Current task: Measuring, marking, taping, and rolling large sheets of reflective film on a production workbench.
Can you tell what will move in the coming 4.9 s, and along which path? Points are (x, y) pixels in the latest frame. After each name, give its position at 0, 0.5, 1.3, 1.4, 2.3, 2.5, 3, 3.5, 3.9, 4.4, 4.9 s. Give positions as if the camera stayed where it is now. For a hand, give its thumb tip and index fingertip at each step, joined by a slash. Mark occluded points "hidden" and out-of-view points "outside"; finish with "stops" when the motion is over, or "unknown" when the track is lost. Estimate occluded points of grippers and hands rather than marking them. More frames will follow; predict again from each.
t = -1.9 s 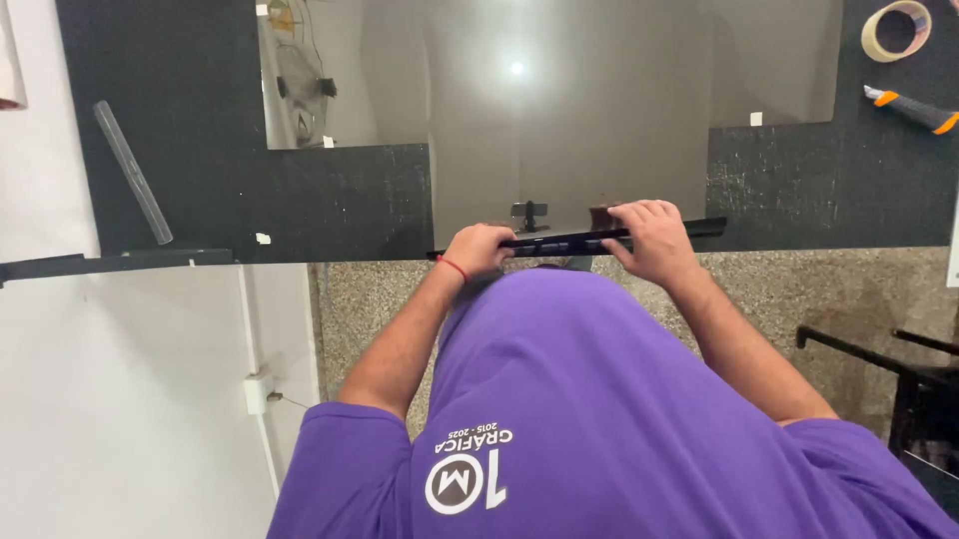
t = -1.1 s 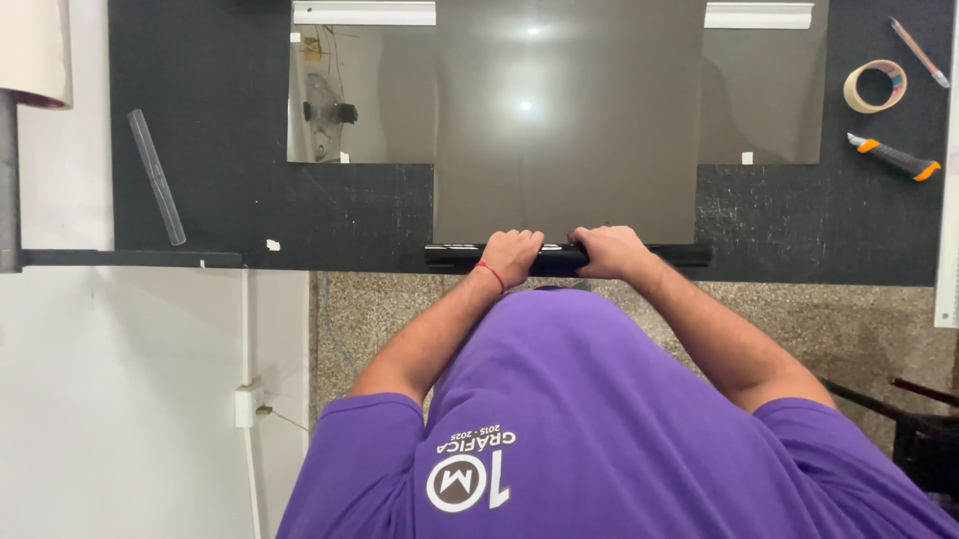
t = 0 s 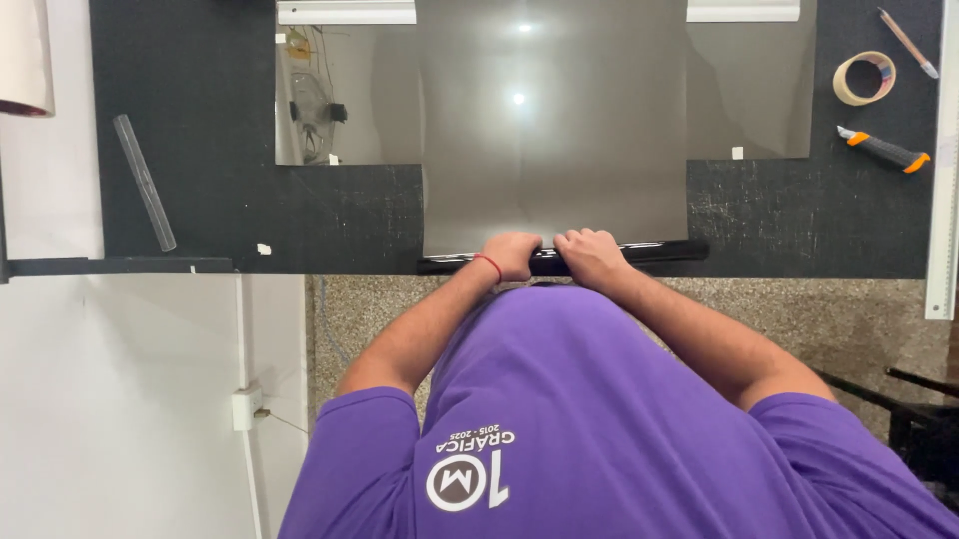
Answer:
left hand: (525, 265)/(534, 255) (533, 247)/(540, 243) (533, 252)/(537, 249) (532, 248)/(533, 245) (525, 251)/(531, 246) (529, 248)/(536, 243) (527, 253)/(539, 242) (528, 250)/(533, 235) (535, 237)/(541, 234) stops
right hand: (573, 258)/(565, 251) (574, 280)/(570, 260) (570, 270)/(566, 251) (567, 272)/(564, 251) (567, 265)/(560, 244) (572, 264)/(563, 250) (575, 258)/(568, 241) (576, 249)/(566, 237) (571, 257)/(565, 239) stops

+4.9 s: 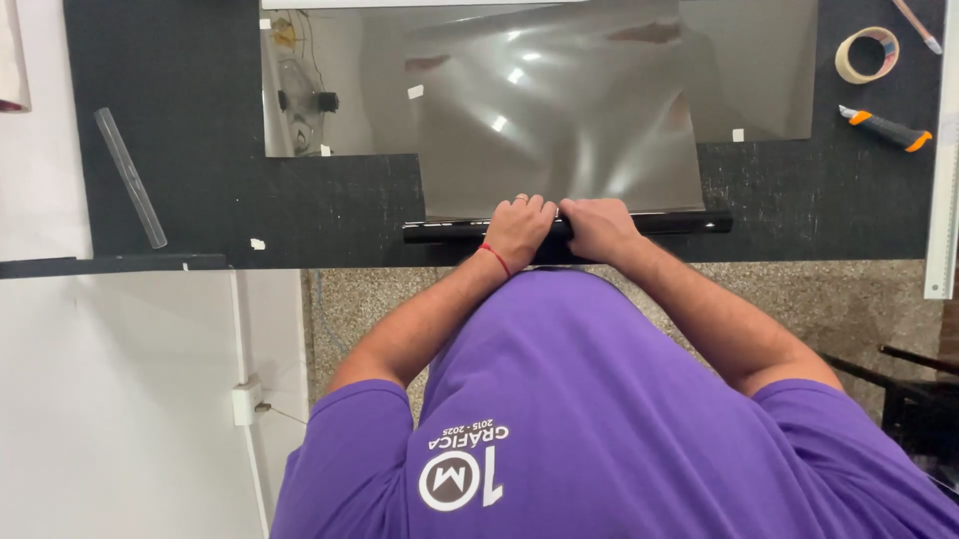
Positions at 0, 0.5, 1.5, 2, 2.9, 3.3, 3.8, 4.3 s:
dark reflective film sheet (roll): (565, 228) (568, 228) (573, 226) (570, 228) (572, 254) stops
small white tape tab: (415, 91) (415, 91) (415, 91) (415, 91) hidden hidden (421, 166) (418, 170)
left hand: (539, 217)/(544, 216) (533, 240)/(546, 220) (519, 245)/(524, 230) (523, 237)/(530, 220) (434, 183)/(429, 184) (430, 179)/(426, 186) (426, 171)/(426, 175) (421, 177)/(417, 180)
right hand: (575, 240)/(571, 219) (576, 234)/(570, 220) (581, 231)/(572, 216) (578, 235)/(568, 215) (574, 269)/(566, 253) stops

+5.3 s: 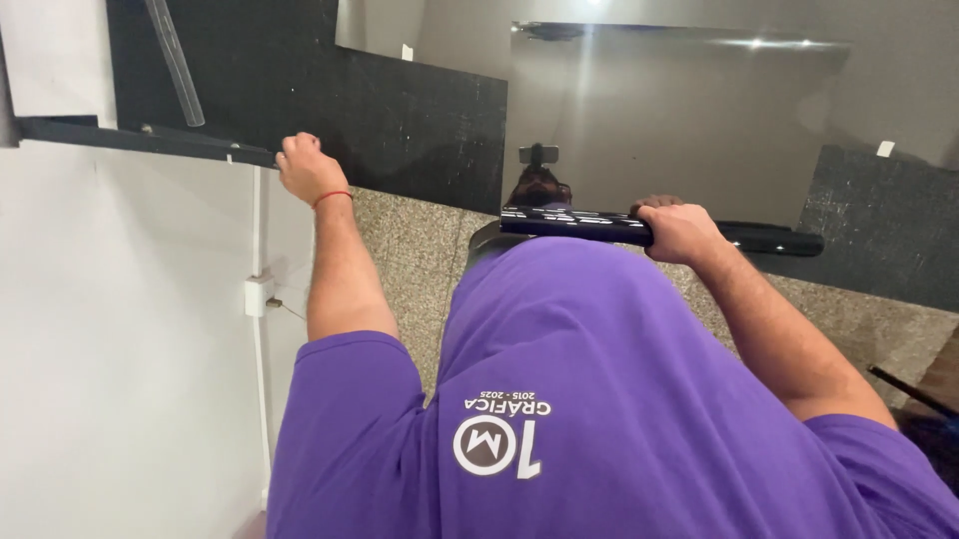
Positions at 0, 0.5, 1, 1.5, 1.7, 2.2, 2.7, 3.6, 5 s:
dark reflective film sheet (roll): (653, 231) (660, 223) (673, 234) (668, 233) (670, 230) (662, 198) (674, 206) (664, 203) (683, 185)
small white tape tab: (484, 109) (471, 115) (296, 139) (307, 147) stops
left hand: (310, 137)/(310, 143) (462, 127)/(474, 123) (297, 147)/(283, 147) (303, 158)/(297, 155) (408, 125)/(403, 117) (607, 205)/(614, 184) (618, 206)/(634, 187) (626, 202)/(640, 186) (655, 200)/(659, 171)
right hand: (642, 250)/(643, 228) (655, 241)/(657, 218) (665, 251)/(671, 227) (658, 253)/(667, 232) (656, 248)/(666, 225) (669, 228)/(672, 189) (691, 225)/(679, 202) (681, 223)/(675, 197) (705, 207)/(705, 177)

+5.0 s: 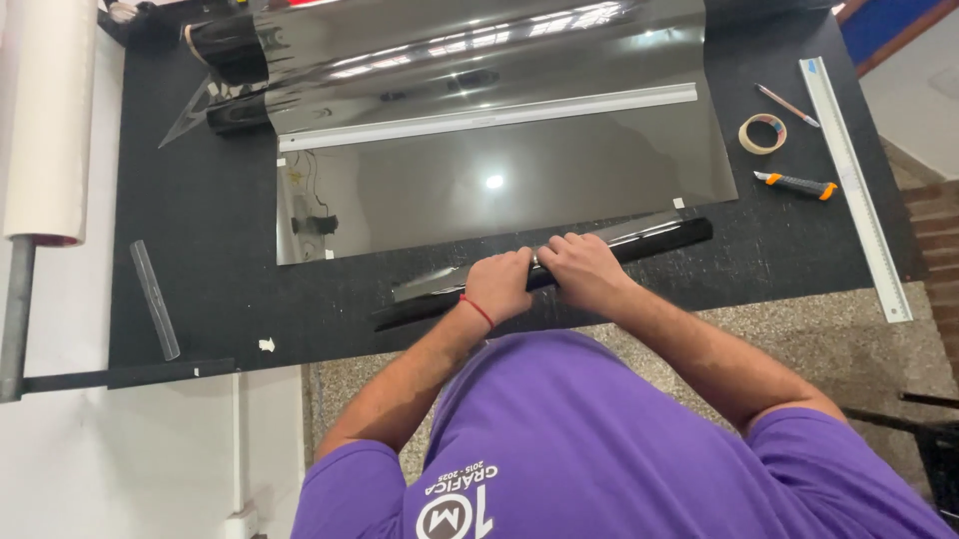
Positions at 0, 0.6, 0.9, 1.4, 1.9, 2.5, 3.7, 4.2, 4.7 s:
dark reflective film sheet (roll): (542, 274) (554, 265) (560, 261) (582, 235) (622, 219) (636, 224) (750, 278) (778, 282) (833, 205)
left hand: (530, 292)/(523, 271) (532, 266)/(532, 262) (530, 267)/(536, 259) (559, 274)/(544, 227) (435, 230)/(496, 213) (523, 312)/(491, 299) (615, 307)/(625, 300) (597, 246)/(593, 237) (719, 167)/(700, 105)
right hand: (566, 283)/(552, 263) (568, 281)/(564, 256) (569, 278)/(566, 255) (604, 249)/(604, 226) (634, 212)/(634, 205) (658, 224)/(652, 208) (754, 290)/(748, 278) (762, 267)/(773, 279) (770, 207)/(788, 226)

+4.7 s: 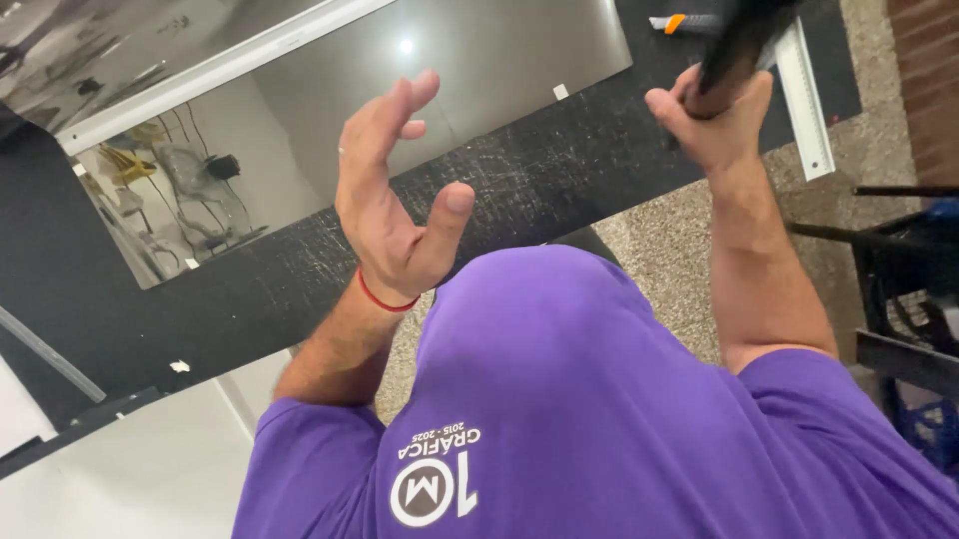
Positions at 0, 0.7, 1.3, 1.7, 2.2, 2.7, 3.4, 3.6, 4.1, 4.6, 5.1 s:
dark reflective film sheet (roll): (727, 72) (794, 31) (685, 34) (714, 76) (747, 82) (587, 120) (513, 189) (503, 196) (484, 156) (484, 180) (512, 209)
masking tape roll: outside outside outside outside outside (584, 81) (468, 138) (478, 133) (476, 117) (482, 135) (486, 163)
left hand: (459, 187)/(403, 95) (659, 122)/(648, 68) (699, 30)/(664, 19) (735, 70)/(709, 61) (609, 2)/outside (566, 120)/(563, 106) (450, 147)/(427, 131) (449, 141)/(437, 122) (473, 132)/(445, 123) (460, 150)/(455, 159) (466, 170)/(439, 176)
right hand: (653, 87)/(675, 110) (688, 55)/(710, 61) (686, 103)/(683, 84) (685, 142)/(693, 132) (730, 138)/(743, 136) (610, 151)/(612, 131) (508, 188)/(523, 175) (517, 193)/(524, 174) (507, 177)/(502, 150) (518, 193)/(514, 164) (537, 204)/(537, 184)

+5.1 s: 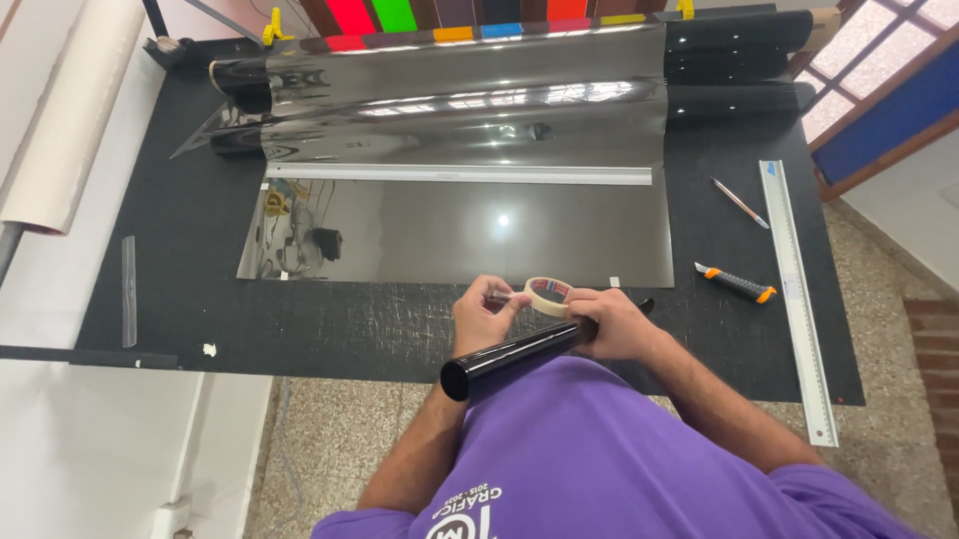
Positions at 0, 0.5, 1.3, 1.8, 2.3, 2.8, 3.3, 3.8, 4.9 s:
dark reflective film sheet (roll): (551, 341) (554, 355) (563, 237) (566, 238) (569, 250) (574, 255) (574, 256) (578, 263) (573, 271)
masking tape roll: (550, 295) (554, 292) (551, 245) (552, 260) (547, 271) (555, 303) (556, 303) (547, 316) (561, 308)
strip of masking tape: (517, 296) (518, 299) (554, 297) (575, 270) (581, 270) (584, 271) (587, 272) (589, 281) (589, 288)
left hand: (531, 297)/(509, 294) (524, 297)/(521, 300) (552, 298)/(547, 267) (572, 272)/(557, 246) (582, 273)/(551, 248) (584, 282)/(571, 252) (577, 276)/(570, 253) (578, 281)/(575, 271) (585, 297)/(575, 248)
right hand: (573, 347)/(579, 330) (576, 350)/(573, 332) (557, 278)/(570, 273) (557, 277)/(570, 276) (555, 296)/(575, 295) (558, 306)/(571, 295) (560, 306)/(574, 297) (573, 323)/(577, 307) (573, 322)/(581, 314)

